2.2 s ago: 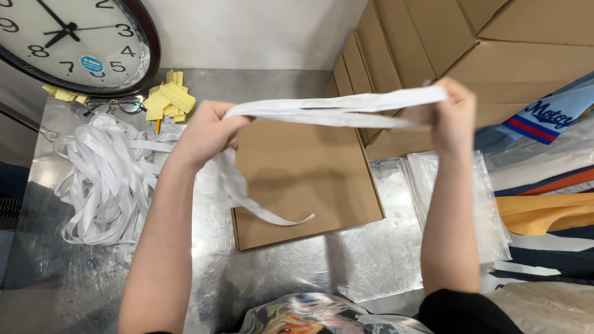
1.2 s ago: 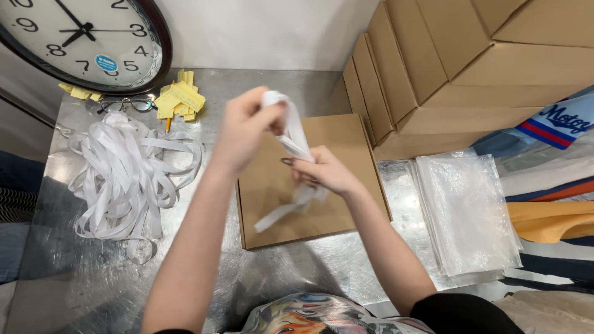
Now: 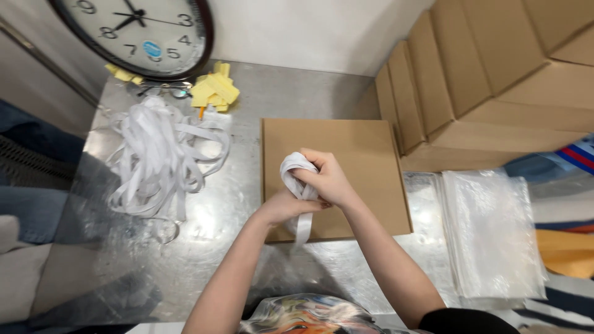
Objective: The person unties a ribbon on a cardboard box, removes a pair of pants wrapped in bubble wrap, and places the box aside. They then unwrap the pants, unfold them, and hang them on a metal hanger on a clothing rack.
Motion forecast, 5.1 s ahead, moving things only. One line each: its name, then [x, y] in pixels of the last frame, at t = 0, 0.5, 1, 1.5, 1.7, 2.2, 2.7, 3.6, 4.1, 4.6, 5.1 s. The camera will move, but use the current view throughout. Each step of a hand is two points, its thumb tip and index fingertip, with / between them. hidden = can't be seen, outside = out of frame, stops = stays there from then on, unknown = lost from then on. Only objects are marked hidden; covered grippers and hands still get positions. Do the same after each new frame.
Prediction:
white ribbon: [299, 181] [148, 127] hidden hidden hidden hidden hidden hidden hidden hidden hidden
brown cardboard mailer box: [334, 176] [334, 176] [329, 178] [324, 174] [316, 167] [314, 154] [313, 158] [310, 116] stops
folded khaki pants: hidden hidden hidden hidden hidden hidden hidden [305, 158] [303, 156] [303, 156] [321, 147]
clear plastic bag: hidden hidden hidden hidden hidden hidden hidden [305, 158] [301, 154] [301, 154] [320, 141]
left hand: [331, 213]/[324, 182] [166, 152]/[146, 153] [231, 165]/[200, 152] [272, 210]/[256, 213] [261, 198]/[245, 204] [256, 191]/[242, 188] [262, 195]/[247, 215] [245, 61]/[247, 64] [277, 145]/[249, 139] [274, 146]/[246, 148] [288, 134]/[262, 130]
right hand: [291, 172]/[296, 174] [302, 165]/[300, 151] [397, 180]/[416, 171] [391, 202]/[397, 209] [388, 198]/[390, 201] [381, 187]/[388, 184] [360, 198]/[382, 191] [410, 59]/[416, 45] [332, 149]/[351, 149] [323, 144]/[340, 153] [351, 148]/[366, 141]

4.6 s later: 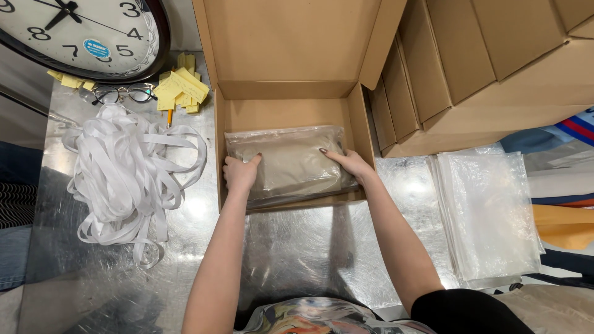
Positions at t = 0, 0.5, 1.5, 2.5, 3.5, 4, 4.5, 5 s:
brown cardboard mailer box: [290, 111] [290, 111] [290, 111] [292, 106] [313, 154] [307, 169] [302, 169] [311, 165]
folded khaki pants: [292, 167] [312, 165] [438, 246] [430, 251] stops
clear plastic bag: [291, 164] [310, 158] [437, 247] [427, 251] stops
left hand: [258, 155]/[228, 159] [272, 151]/[241, 145] [432, 220]/[427, 186] [218, 38]/[184, 38] [247, 162]/[223, 133] [224, 253]/[220, 216] [234, 234]/[217, 208] [223, 208]/[201, 181]
right hand: [314, 152]/[333, 155] [346, 159]/[362, 146] [457, 273]/[481, 296] [381, 39]/[408, 29] [385, 139]/[385, 128] [411, 221]/[418, 182] [391, 226]/[400, 186] [433, 188]/[427, 158]

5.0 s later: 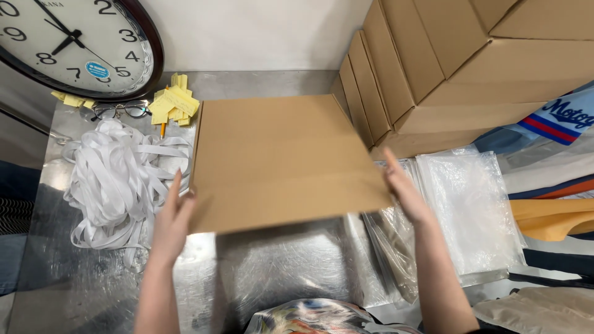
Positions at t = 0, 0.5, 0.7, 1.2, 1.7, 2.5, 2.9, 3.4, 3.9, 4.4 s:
brown cardboard mailer box: [283, 160] [291, 128] [293, 126] [290, 126] [299, 124] [290, 131] [293, 163] [276, 145] stops
left hand: [195, 190]/[178, 171] [163, 121]/[167, 123] [172, 116]/[178, 133] [175, 111]/[178, 144] [165, 86]/[183, 84] [194, 121]/[171, 95] [189, 179]/[165, 148] [222, 195]/[201, 183] [269, 164]/[257, 142] [224, 182]/[190, 169]
right hand: [384, 168]/[383, 147] [415, 103]/[406, 97] [409, 101]/[398, 105] [407, 101]/[408, 120] [451, 79]/[408, 94] [388, 119]/[417, 85] [396, 168]/[432, 130] [342, 182]/[355, 157] [276, 159]/[282, 136] [328, 171]/[356, 152]

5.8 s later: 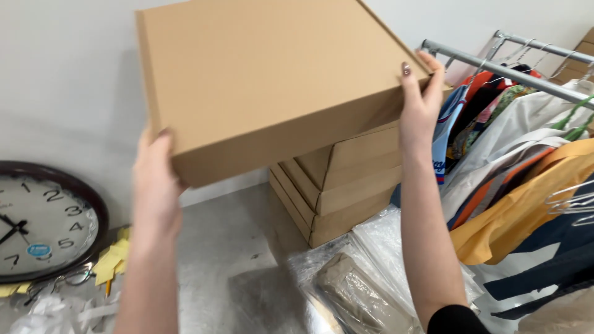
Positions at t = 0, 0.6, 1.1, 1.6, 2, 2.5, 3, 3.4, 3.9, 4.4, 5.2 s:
brown cardboard mailer box: [283, 83] [380, 67] [367, 59] hidden hidden hidden hidden hidden hidden hidden hidden
folded khaki pants: [357, 297] [357, 297] [357, 297] [357, 297] [362, 305] [328, 313] [304, 314] [298, 295] [241, 319] [229, 325] [189, 251]
clear plastic bag: [353, 297] [353, 297] [353, 297] [353, 297] [360, 306] [328, 313] [304, 314] [298, 295] [279, 306] [272, 313] [224, 279]
left hand: [168, 138]/[172, 116] [336, 69]/[313, 69] [285, 170]/[279, 169] [300, 261]/[301, 267] [332, 305]/[327, 320] [320, 322]/[305, 324] outside/[277, 327] [298, 302]/[283, 305] [207, 328]/[211, 333] outside [193, 287]/[196, 268]
right hand: [406, 68]/[415, 54] [366, 96]/[405, 56] [343, 87]/[374, 52] unknown

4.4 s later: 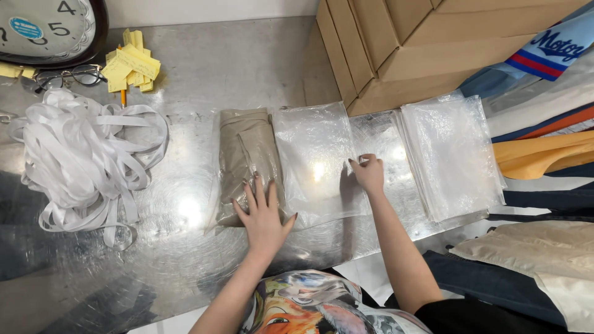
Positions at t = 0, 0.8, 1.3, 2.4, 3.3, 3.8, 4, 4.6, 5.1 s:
folded khaki pants: [251, 167] [209, 76] [205, 81] [205, 81] [205, 81] [198, 78] [197, 74] [189, 68] [196, 69]
clear plastic bag: [292, 165] [247, 119] [239, 120] [241, 117] [232, 112] [221, 102] [237, 112] [242, 121] [243, 116]
left hand: [291, 215]/[270, 183] [212, 119]/[216, 99] [264, 207]/[260, 191] [266, 194]/[261, 189] [261, 170]/[256, 179] [260, 159]/[250, 173] [246, 147]/[234, 152] [143, 82]/[138, 93] [146, 81]/[149, 84]
right hand: [350, 163]/[364, 158] [284, 177]/[281, 184] [289, 180]/[285, 186] [285, 184]/[281, 174] [228, 119]/[239, 111] [191, 86]/[198, 86] [180, 83]/[198, 87] [161, 63]/[196, 85] [171, 80]/[195, 93]

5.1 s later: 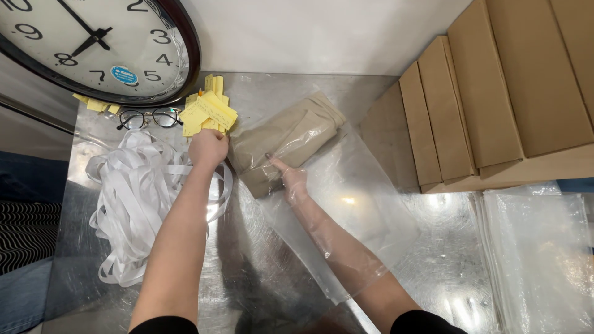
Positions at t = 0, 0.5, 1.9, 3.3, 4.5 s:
folded khaki pants: [283, 144] [312, 178] [416, 319] outside [235, 318]
clear plastic bag: [317, 190] [311, 201] [309, 203] [331, 227] [301, 219]
left hand: [224, 139]/[226, 141] [218, 135]/[217, 139] [323, 199]/[311, 175] [402, 243]/[380, 219] [276, 299]/[271, 289]
right hand: [257, 154]/[273, 162] [311, 197]/[320, 190] outside/[439, 330] outside/[511, 329] [366, 215]/[375, 200]

